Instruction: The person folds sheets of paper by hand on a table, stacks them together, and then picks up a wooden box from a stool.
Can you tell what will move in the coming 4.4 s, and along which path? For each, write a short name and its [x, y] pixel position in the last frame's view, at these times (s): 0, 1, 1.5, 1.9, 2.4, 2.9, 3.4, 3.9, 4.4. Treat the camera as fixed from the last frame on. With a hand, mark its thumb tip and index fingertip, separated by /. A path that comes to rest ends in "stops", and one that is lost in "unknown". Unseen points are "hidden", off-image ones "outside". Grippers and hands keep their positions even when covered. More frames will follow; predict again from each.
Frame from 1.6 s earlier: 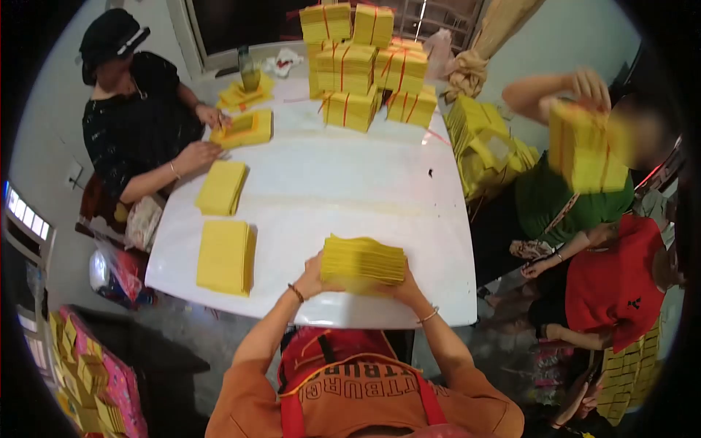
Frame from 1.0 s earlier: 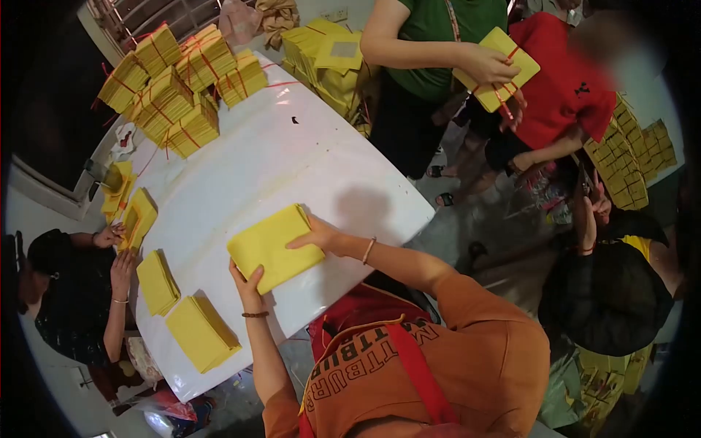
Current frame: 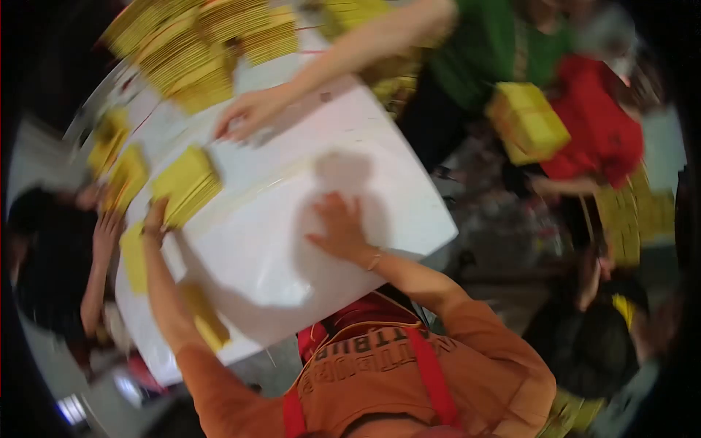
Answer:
left hand: [167, 197]/[173, 186] [184, 189]/[181, 175] [211, 183]/[192, 165] [205, 187]/[196, 166] [192, 186]/[189, 174] [196, 203]/[192, 172] [190, 201]/[185, 171] [288, 279]/[272, 255] [309, 307]/[293, 285]

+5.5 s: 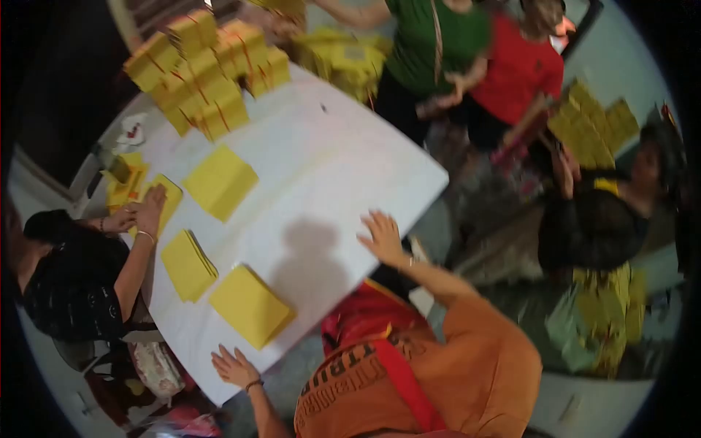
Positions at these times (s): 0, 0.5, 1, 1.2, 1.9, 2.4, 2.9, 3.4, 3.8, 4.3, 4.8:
wooden box: hidden [405, 246] [405, 246] [405, 246] [405, 246] [405, 246] [405, 246] [386, 246] [379, 250] [410, 257] [414, 284]
gray cloth pad with black trim: hidden hidden hidden hidden hidden [380, 277] [380, 277] [374, 273] [368, 280] [397, 281] [425, 307]
left hand: [235, 351]/[218, 348] [235, 351]/[220, 347] [236, 352]/[219, 346] [239, 350]/[218, 346] [233, 352]/[214, 350] [232, 353]/[213, 351] [208, 336]/[198, 327] [185, 287]/[185, 270] [182, 286]/[173, 269] [237, 334]/[224, 320] [348, 322]/[356, 325]
right hand: [360, 239]/[365, 219] [409, 263]/[433, 262] [394, 271]/[390, 270] [393, 276]/[388, 275] [384, 286]/[379, 285] [390, 280]/[398, 283] [379, 286]/[383, 284] [372, 279]/[382, 279] [363, 283]/[366, 277] [394, 314]/[396, 300] [431, 331]/[426, 318]

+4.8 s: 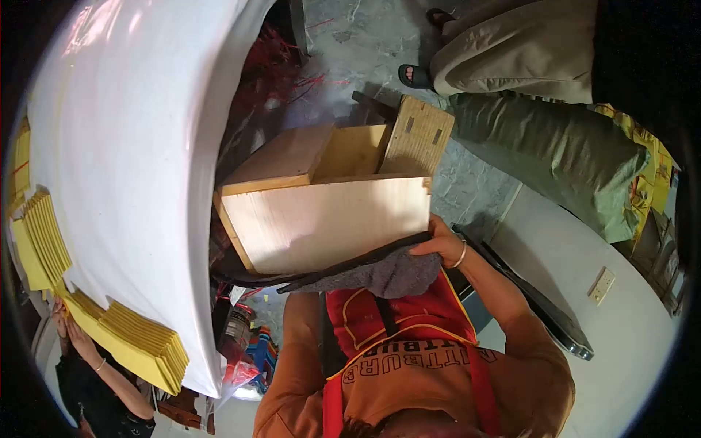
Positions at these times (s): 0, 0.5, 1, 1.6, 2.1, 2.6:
wooden box: [326, 206] [387, 178] [400, 161] [398, 168] [483, 188] [489, 175]
gray cloth pad with black trim: [367, 274] [397, 253] [399, 231] [396, 224] [476, 271] [480, 249]
left hand: [290, 224]/[307, 218] [282, 161]/[293, 158] [330, 141]/[334, 145] [313, 153]/[320, 155] [365, 202]/[357, 199] [403, 196]/[391, 187]
right hand: [411, 253]/[398, 216] [464, 236]/[457, 212] [463, 234]/[459, 215] [459, 210]/[465, 193] [488, 209]/[483, 200] [480, 204]/[473, 199]

